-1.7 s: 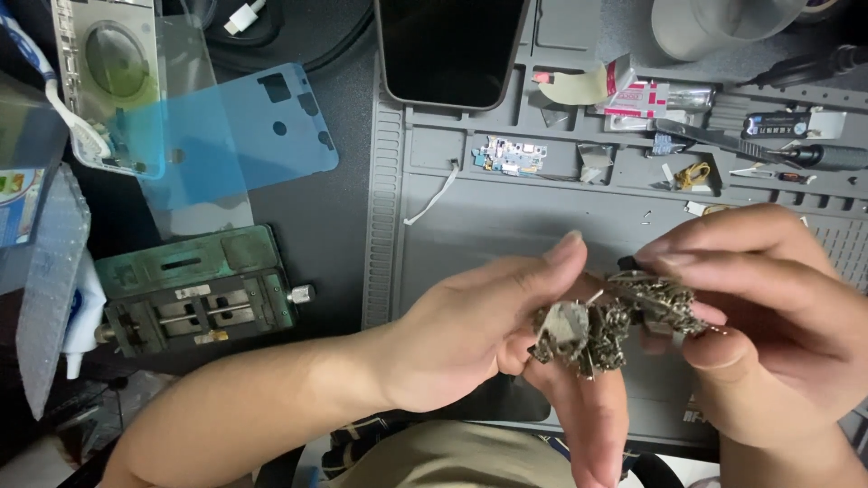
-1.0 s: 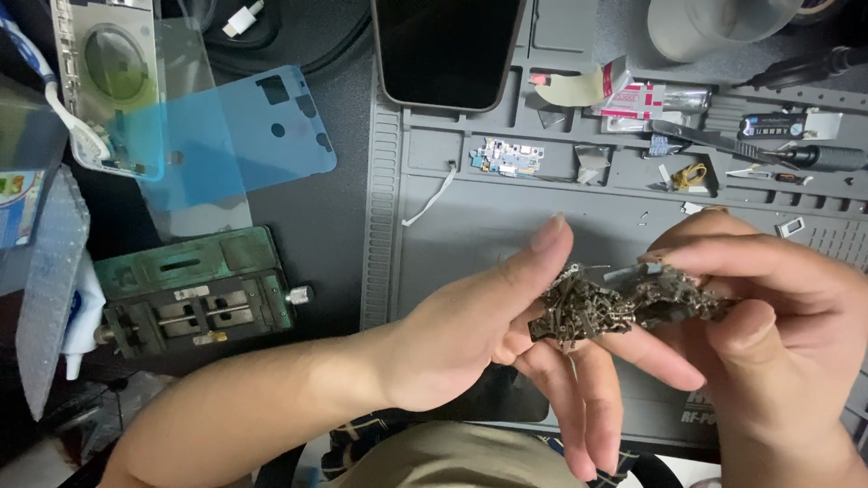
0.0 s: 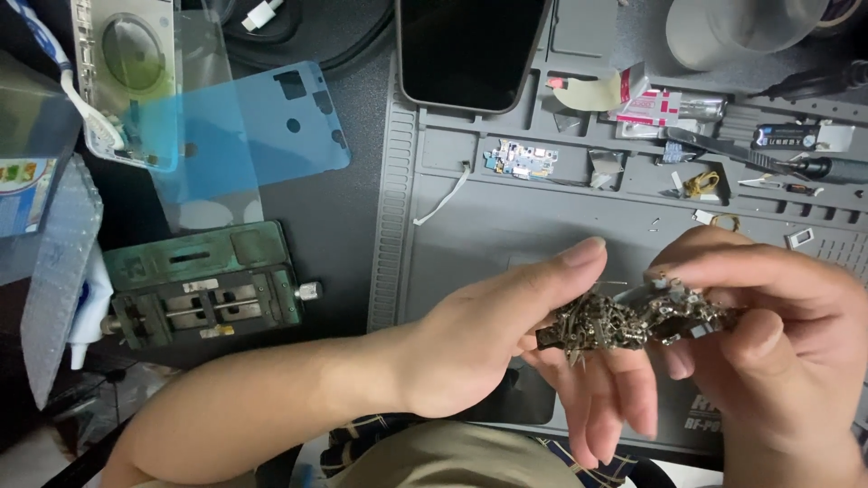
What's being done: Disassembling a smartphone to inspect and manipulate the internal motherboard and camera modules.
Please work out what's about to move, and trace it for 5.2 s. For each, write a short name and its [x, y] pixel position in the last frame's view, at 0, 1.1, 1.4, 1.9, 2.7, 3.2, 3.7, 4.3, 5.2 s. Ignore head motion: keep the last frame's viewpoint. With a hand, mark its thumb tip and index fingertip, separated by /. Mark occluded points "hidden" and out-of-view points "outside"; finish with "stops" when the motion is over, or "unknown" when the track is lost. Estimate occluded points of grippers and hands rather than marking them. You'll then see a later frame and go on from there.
magnetic clump of screws and small metal phone parts: [629, 319] [619, 318] [622, 330] [651, 318] [577, 372] [578, 284] [619, 304] [646, 340] [666, 316]
left hand: [598, 245]/[654, 404] [602, 249]/[543, 361] [606, 266]/[589, 359] [644, 329]/[581, 361] [645, 436]/[554, 359] [582, 263]/[540, 312] [643, 352]/[574, 305] [627, 370]/[598, 335] [621, 307]/[633, 324]
right hand: [753, 329]/[668, 273] [709, 327]/[650, 282] [707, 333]/[655, 284] [722, 317]/[668, 267] [604, 321]/[555, 308] [618, 314]/[573, 234] [606, 367]/[607, 217] [706, 384]/[597, 233] [736, 355]/[635, 232]

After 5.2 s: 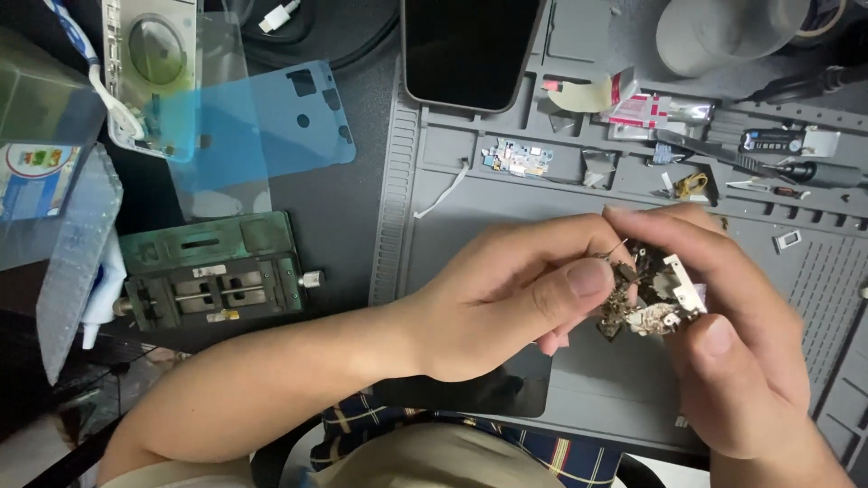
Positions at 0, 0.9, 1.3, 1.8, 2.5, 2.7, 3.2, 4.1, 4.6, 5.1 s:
magnetic clump of screws and small metal phone parts: [648, 291] [689, 351] [677, 342] [672, 339] [674, 328] [674, 326] [676, 326] [673, 316] [662, 293] [639, 277]
left hand: [603, 275]/[618, 300] [618, 391]/[674, 360] [617, 390]/[667, 350] [615, 387]/[661, 342] [605, 343]/[663, 335] [598, 333]/[664, 335] [598, 327]/[667, 341] [595, 316]/[651, 283] [597, 305]/[620, 275] [603, 280]/[593, 263]
right hand: [710, 324]/[625, 219] [761, 406]/[718, 283] [749, 393]/[700, 276] [744, 387]/[697, 271] [747, 374]/[686, 259] [746, 370]/[684, 257] [739, 378]/[690, 254] [722, 368]/[717, 243] [724, 326]/[702, 228] [653, 351]/[632, 230]

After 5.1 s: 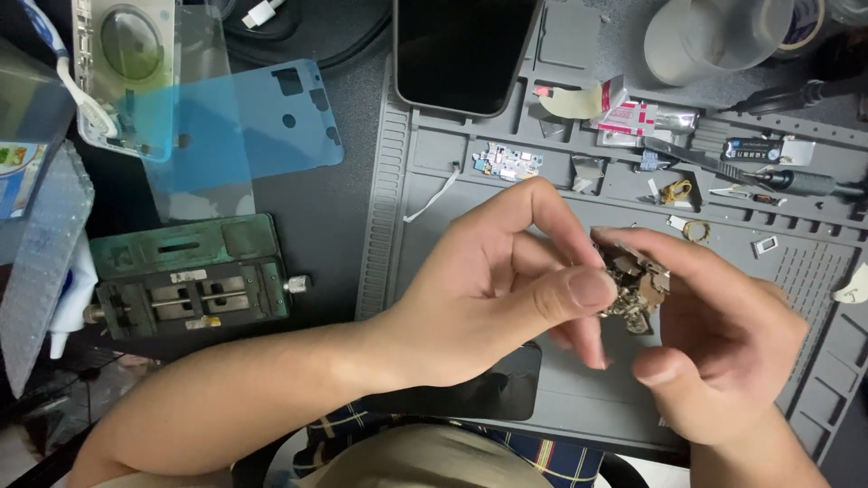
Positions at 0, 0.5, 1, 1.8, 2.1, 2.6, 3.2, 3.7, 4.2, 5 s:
magnetic clump of screws and small metal phone parts: [633, 286] [642, 291] [661, 319] [665, 328] [669, 337] [670, 345] [663, 331] [637, 308] [640, 312] [644, 314]
left hand: [602, 291]/[589, 272] [623, 336]/[623, 269] [631, 375]/[638, 307] [643, 356]/[653, 340] [654, 370]/[655, 346] [654, 392]/[654, 331] [630, 375]/[640, 289] [620, 304]/[620, 281] [615, 287]/[625, 288] [599, 273]/[629, 273]
right hand: [647, 358]/[623, 237] [693, 325]/[630, 257] [700, 373]/[650, 253] [703, 378]/[644, 263] [700, 389]/[644, 268] [694, 402]/[679, 274] [683, 383]/[656, 263] [694, 316]/[619, 274] [697, 313]/[611, 282] [701, 327]/[640, 282]

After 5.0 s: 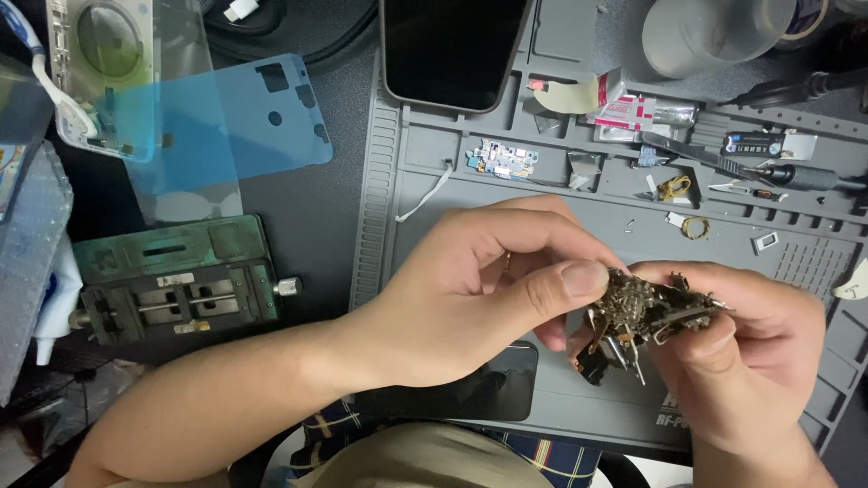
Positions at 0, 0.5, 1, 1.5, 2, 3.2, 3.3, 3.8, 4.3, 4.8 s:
magnetic clump of screws and small metal phone parts: [642, 319] [640, 322] [644, 323] [639, 304] [661, 269] [610, 289] [610, 293] [605, 298] [602, 277] [619, 287]
left hand: [594, 279]/[625, 277] [589, 275]/[625, 281] [592, 274]/[620, 294] [586, 269]/[617, 278] [612, 322]/[612, 197] [608, 284]/[658, 257] [600, 273]/[655, 254] [593, 274]/[650, 260] [588, 262]/[635, 227] [617, 296]/[650, 261]
right hand: [700, 332]/[638, 283] [694, 341]/[638, 292] [714, 337]/[649, 286] [710, 314]/[648, 272] [717, 302]/[672, 252] [712, 299]/[631, 308] [726, 308]/[636, 304] [700, 323]/[639, 312] [668, 324]/[645, 280] [633, 329]/[613, 228]

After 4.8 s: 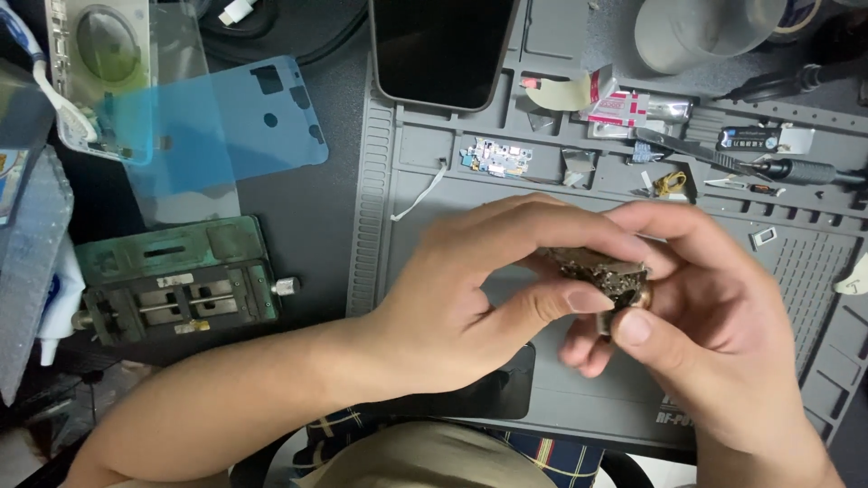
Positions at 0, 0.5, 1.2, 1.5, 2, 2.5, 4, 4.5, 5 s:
magnetic clump of screws and small metal phone parts: [608, 282] [605, 264] [610, 264] [609, 264] [619, 262] [604, 257] [611, 269] [615, 292] [605, 277]
left hand: [604, 291]/[637, 255] [576, 260]/[593, 201] [553, 236]/[583, 194] [551, 235]/[583, 194] [604, 324]/[610, 208] [590, 299]/[593, 205] [584, 291]/[595, 227] [569, 295]/[618, 259] [604, 313]/[628, 235]
right hand: [622, 323]/[604, 223] [604, 328]/[643, 249] [635, 325]/[667, 261] [637, 314]/[680, 252] [636, 309]/[700, 252] [680, 313]/[651, 215] [686, 256]/[646, 246] [688, 300]/[659, 255] [677, 307]/[665, 260]

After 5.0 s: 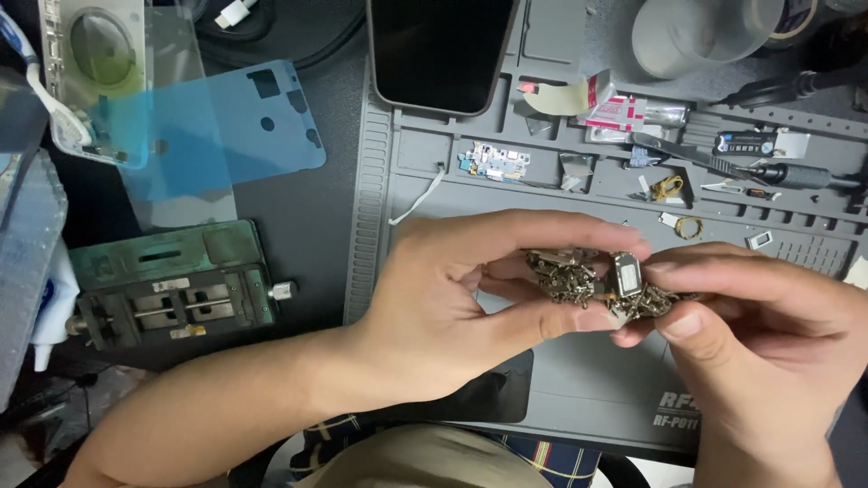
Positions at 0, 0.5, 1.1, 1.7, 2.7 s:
magnetic clump of screws and small metal phone parts: [605, 285] [600, 278] [596, 282] [592, 319] [585, 336]
left hand: [604, 322]/[628, 245] [606, 323]/[625, 240] [600, 315]/[612, 258] [583, 340]/[605, 297] [582, 409]/[642, 293]
right hand: [676, 315]/[664, 267] [661, 316]/[654, 274] [624, 327]/[655, 284] [692, 408]/[657, 348] [650, 423]/[632, 405]

